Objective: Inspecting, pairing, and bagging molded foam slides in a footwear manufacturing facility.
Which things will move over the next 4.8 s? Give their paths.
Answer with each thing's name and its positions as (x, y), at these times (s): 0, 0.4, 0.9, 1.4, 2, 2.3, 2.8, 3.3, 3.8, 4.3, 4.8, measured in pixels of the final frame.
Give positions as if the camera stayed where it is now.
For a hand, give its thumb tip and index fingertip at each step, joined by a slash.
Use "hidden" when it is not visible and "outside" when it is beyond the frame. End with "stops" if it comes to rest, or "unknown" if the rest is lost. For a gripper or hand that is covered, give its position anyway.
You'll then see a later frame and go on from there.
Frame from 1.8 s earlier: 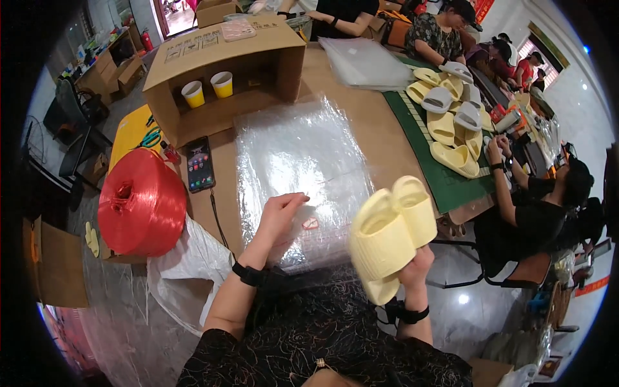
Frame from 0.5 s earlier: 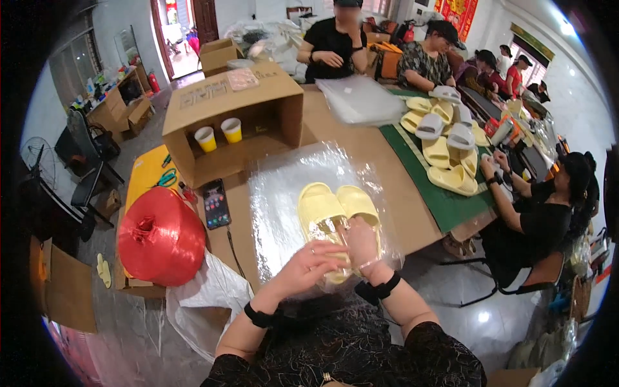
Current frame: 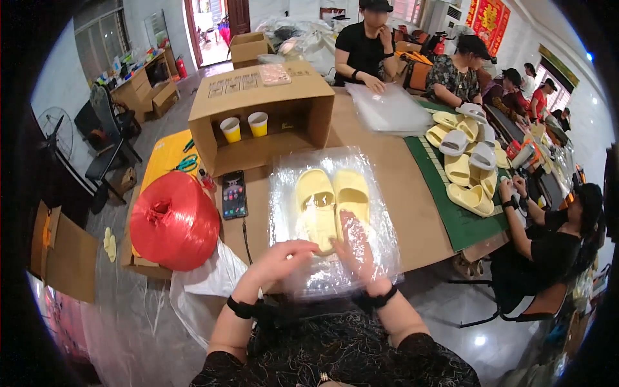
pair of yellow foam slides: (334, 208) (334, 211) (337, 205) (328, 201) (219, 346) (221, 314) hidden hidden hidden hidden hidden
clear plastic bag: (335, 223) (335, 223) (333, 221) (330, 220) (217, 356) (219, 323) hidden hidden hidden hidden hidden
white woven sack: (205, 292) (205, 292) (205, 292) (205, 292) (205, 292) (205, 292) (214, 292) (204, 300) (221, 298) (248, 277) (248, 277)
left hand: (310, 254)/(318, 251) (331, 212)/(319, 212) (341, 201)/(326, 201) (328, 200)/(321, 202) (208, 344)/(211, 341) (214, 316)/(215, 312) (222, 310)/(216, 299) (208, 315)/(207, 312) (241, 336)/(236, 334) (246, 284)/(245, 265) (313, 266)/(316, 247)
right hand: (335, 237)/(348, 213) (373, 315)/(367, 299) (359, 246)/(357, 240) (363, 250)/(364, 237) (364, 249)/(363, 240) (360, 250)/(360, 241) (363, 251)/(362, 243) (365, 251)/(366, 242) (368, 251)/(370, 242) (360, 250)/(362, 241) (450, 193)/(461, 188)

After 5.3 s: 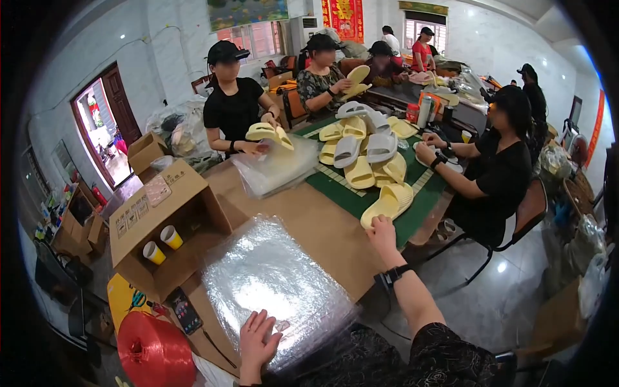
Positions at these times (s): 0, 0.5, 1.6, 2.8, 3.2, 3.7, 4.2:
pair of yellow foam slides: (388, 205) (405, 215) (327, 256) (336, 239) (289, 270) (298, 285) (316, 272)
right hand: (368, 231)/(374, 226) (398, 260)/(400, 255) (366, 264)/(360, 255) (335, 235)/(345, 235) (309, 275)/(314, 271) (293, 288)/(303, 284) (311, 271)/(325, 268)

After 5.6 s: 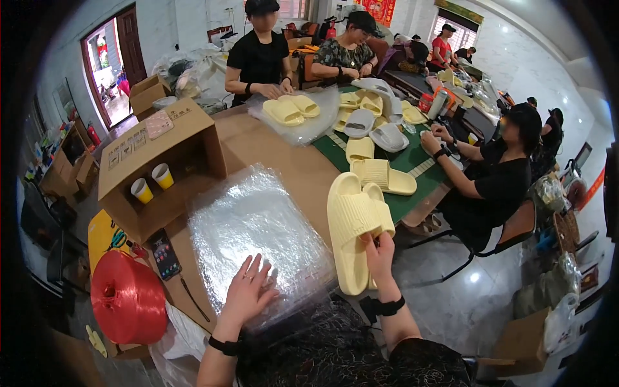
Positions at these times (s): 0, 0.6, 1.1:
pair of yellow foam slides: (360, 227) (352, 238) (338, 264)
clear plastic bag: (257, 247) (244, 253) (240, 255)
left hand: (276, 293)/(268, 267) (264, 266)/(264, 254) (272, 275)/(267, 262)
right hand: (364, 234)/(369, 237) (369, 250)/(369, 238) (359, 270)/(353, 257)

